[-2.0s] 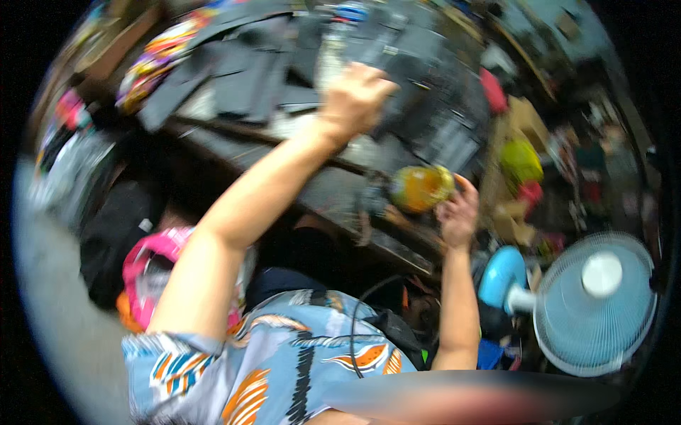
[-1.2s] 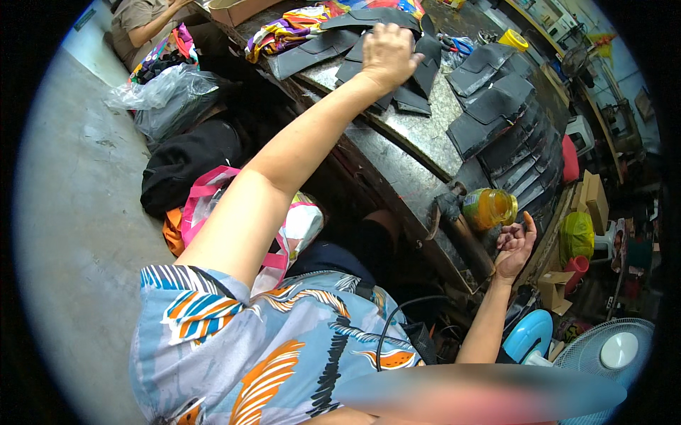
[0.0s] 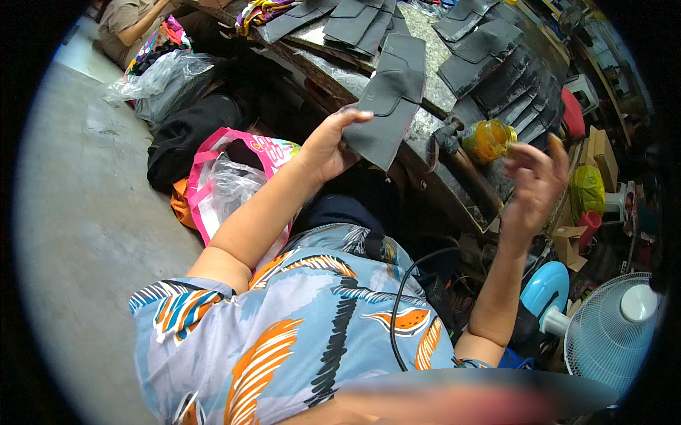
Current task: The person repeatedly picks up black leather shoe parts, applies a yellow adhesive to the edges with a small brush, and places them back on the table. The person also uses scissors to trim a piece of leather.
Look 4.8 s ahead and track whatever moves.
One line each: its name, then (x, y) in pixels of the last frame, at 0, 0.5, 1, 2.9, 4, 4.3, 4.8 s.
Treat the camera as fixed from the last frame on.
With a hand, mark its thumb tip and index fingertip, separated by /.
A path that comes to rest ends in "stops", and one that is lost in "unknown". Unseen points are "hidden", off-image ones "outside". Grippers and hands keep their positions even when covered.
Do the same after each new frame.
black leather shoe part: (389, 98) (383, 93) (362, 94) (383, 36) (358, 26) (342, 22) (329, 24)
scissors with blue and red-black handles: outside outside hidden outside (427, 127) (423, 140) (426, 141)
left hand: (371, 118)/(375, 110) (380, 127)/(379, 92) (361, 112)/(358, 79) (388, 62)/(382, 42) (358, 36)/(353, 18) (343, 33)/(340, 19) (330, 35)/(327, 21)
right hand: (521, 169)/(549, 139) (399, 115)/(463, 69) (470, 153)/(497, 108) outside (454, 114)/(414, 135) (475, 128)/(402, 123) (458, 122)/(413, 147)

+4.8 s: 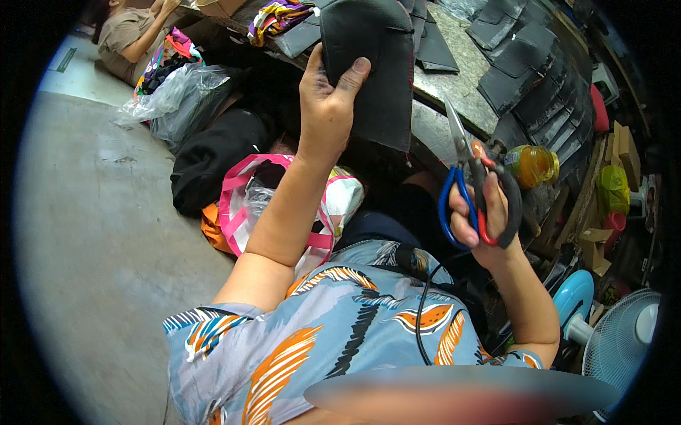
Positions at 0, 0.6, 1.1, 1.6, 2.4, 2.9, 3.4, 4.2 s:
black leather shoe part: (370, 53) (389, 62) (335, 41) (367, 62) (288, 29) (385, 79) (389, 99) (339, 75)
scissors with blue and red-black handles: (472, 178) (476, 172) (461, 189) (459, 173) (480, 232) (471, 198) (471, 186) (472, 188)
left hand: (368, 62)/(361, 42) (378, 80)/(370, 54) (327, 44)/(319, 25) (354, 68)/(346, 44) (276, 30)/(272, 19) (366, 93)/(362, 66) (377, 118)/(376, 90) (328, 79)/(319, 60)
right hand: (508, 166)/(459, 185) (503, 163)/(455, 191) (507, 181)/(448, 210) (492, 161)/(451, 195) (523, 240)/(479, 185) (549, 204)/(452, 156) (525, 187)/(452, 172) (518, 182)/(456, 156)

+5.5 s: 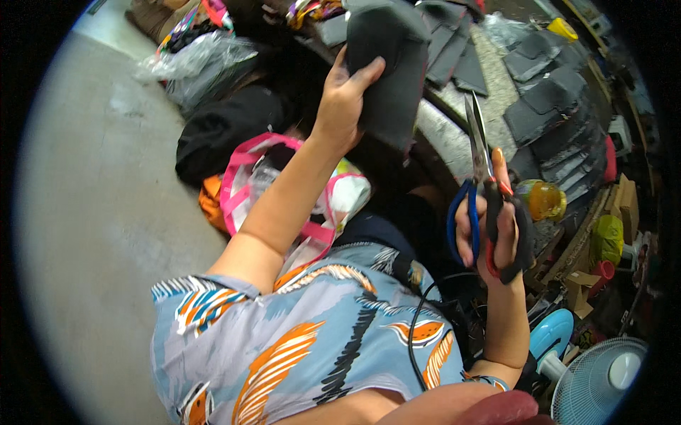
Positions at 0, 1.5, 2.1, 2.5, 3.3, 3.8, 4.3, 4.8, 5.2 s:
black leather shoe part: (389, 58) (402, 58) (419, 97) (423, 105) (458, 145) (479, 157) (486, 178) stops
scissors with blue and red-black handles: (486, 193) (485, 173) (496, 57) (491, 59) (511, 78) stops
left hand: (376, 62)/(373, 43) (392, 72)/(387, 51) (397, 141)/(402, 84) (388, 100)/(407, 84) (452, 142)/(458, 127) (467, 150)/(475, 138) (475, 170)/(487, 156) (483, 173)/(493, 156) (483, 169)/(494, 154)
right hand: (517, 200)/(494, 151) (513, 180)/(501, 138) (495, 54)/(528, 34) (500, 61)/(513, 29) (565, 208)/(555, 193) (564, 226)/(561, 204) (543, 196)/(557, 157) (535, 207)/(545, 176) (528, 207)/(532, 180)

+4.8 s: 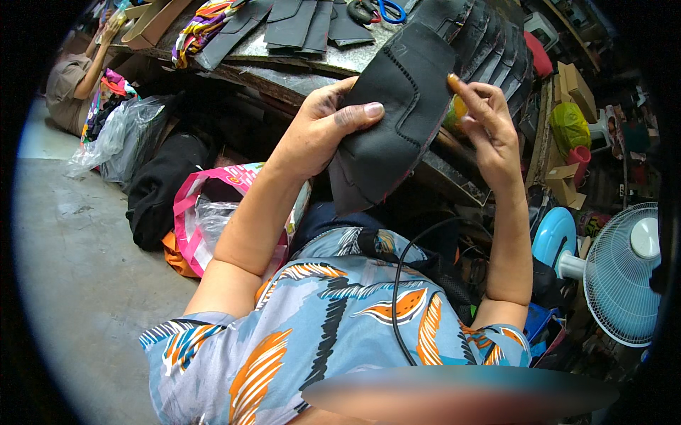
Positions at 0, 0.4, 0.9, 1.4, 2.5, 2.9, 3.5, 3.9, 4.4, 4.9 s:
black leather shoe part: (394, 117) (389, 119) (380, 113) (376, 108) (388, 120) (387, 122) (399, 98) (393, 91) (399, 93) (395, 87)
left hand: (377, 111)/(387, 91) (375, 107)/(387, 88) (366, 88)/(378, 74) (366, 94)/(366, 68) (376, 87)/(389, 77) (380, 83)/(389, 78) (405, 129)/(403, 84) (395, 113)/(395, 74) (403, 100)/(406, 70) (407, 101)/(407, 69)
right hand: (463, 120)/(453, 83) (455, 124)/(440, 94) (427, 143)/(406, 118) (504, 111)/(485, 95) (471, 145)/(435, 93) (465, 145)/(429, 102) (447, 130)/(447, 88) (458, 119)/(454, 79) (445, 152)/(433, 111) (454, 124)/(446, 95)

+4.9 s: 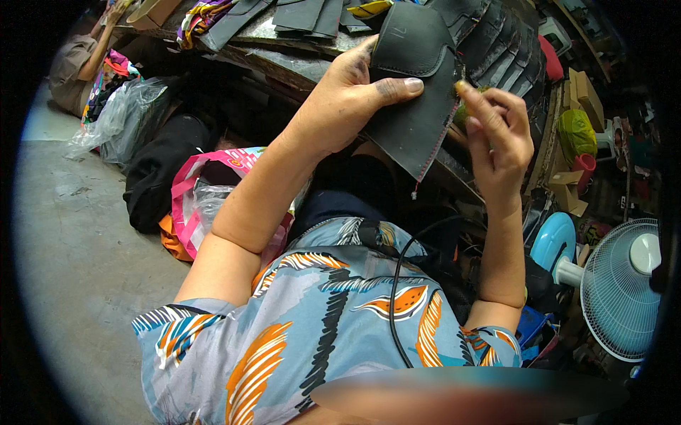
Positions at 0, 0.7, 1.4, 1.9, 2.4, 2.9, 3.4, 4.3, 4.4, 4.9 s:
black leather shoe part: (412, 74) (417, 73) (418, 73) (424, 70) (384, 27) outside outside (438, 1) stops
left hand: (425, 90)/(425, 57) (426, 76)/(429, 52) (415, 81)/(414, 47) (424, 78)/(428, 43) (390, 34)/(387, 9) outside (427, 8)/outside outside outside (346, 26)/(320, 6)
right hand: (469, 119)/(464, 87) (464, 136)/(446, 112) (525, 116)/(510, 95) (496, 138)/(486, 87) (508, 148)/(502, 127) (512, 134)/(521, 120) (512, 133)/(522, 120) (516, 133)/(526, 121) stops

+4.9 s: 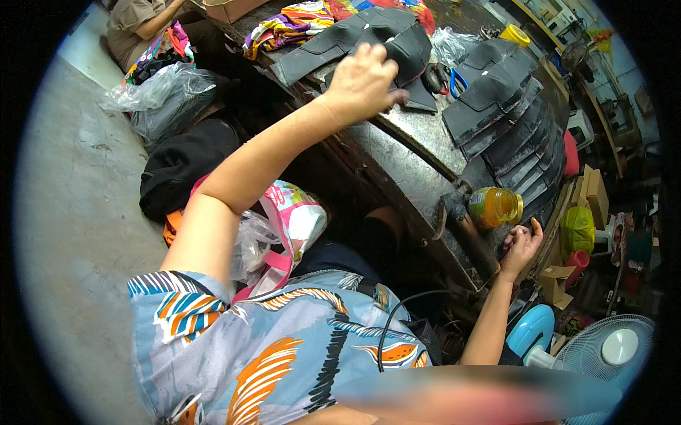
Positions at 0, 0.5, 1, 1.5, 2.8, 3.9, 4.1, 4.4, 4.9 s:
black leather shoe part: (392, 40) (398, 66) (412, 155) (433, 195) (442, 219) (428, 207) (434, 201) (436, 210) (439, 214)
left hand: (400, 97)/(384, 70) (411, 59)/(399, 39) (390, 126)/(400, 116) (439, 181)/(444, 166) (448, 199)/(458, 176) (448, 159)/(451, 150) (445, 144)/(450, 139) (459, 181)/(457, 157) (455, 172)/(458, 157)
right hand: (521, 228)/(533, 218) (529, 236)/(543, 221) (497, 222)/(513, 198) (499, 233)/(516, 223) (519, 261)/(485, 204) (463, 274)/(457, 212) (448, 235)/(462, 211) (473, 218)/(484, 189) (474, 245)/(493, 184)

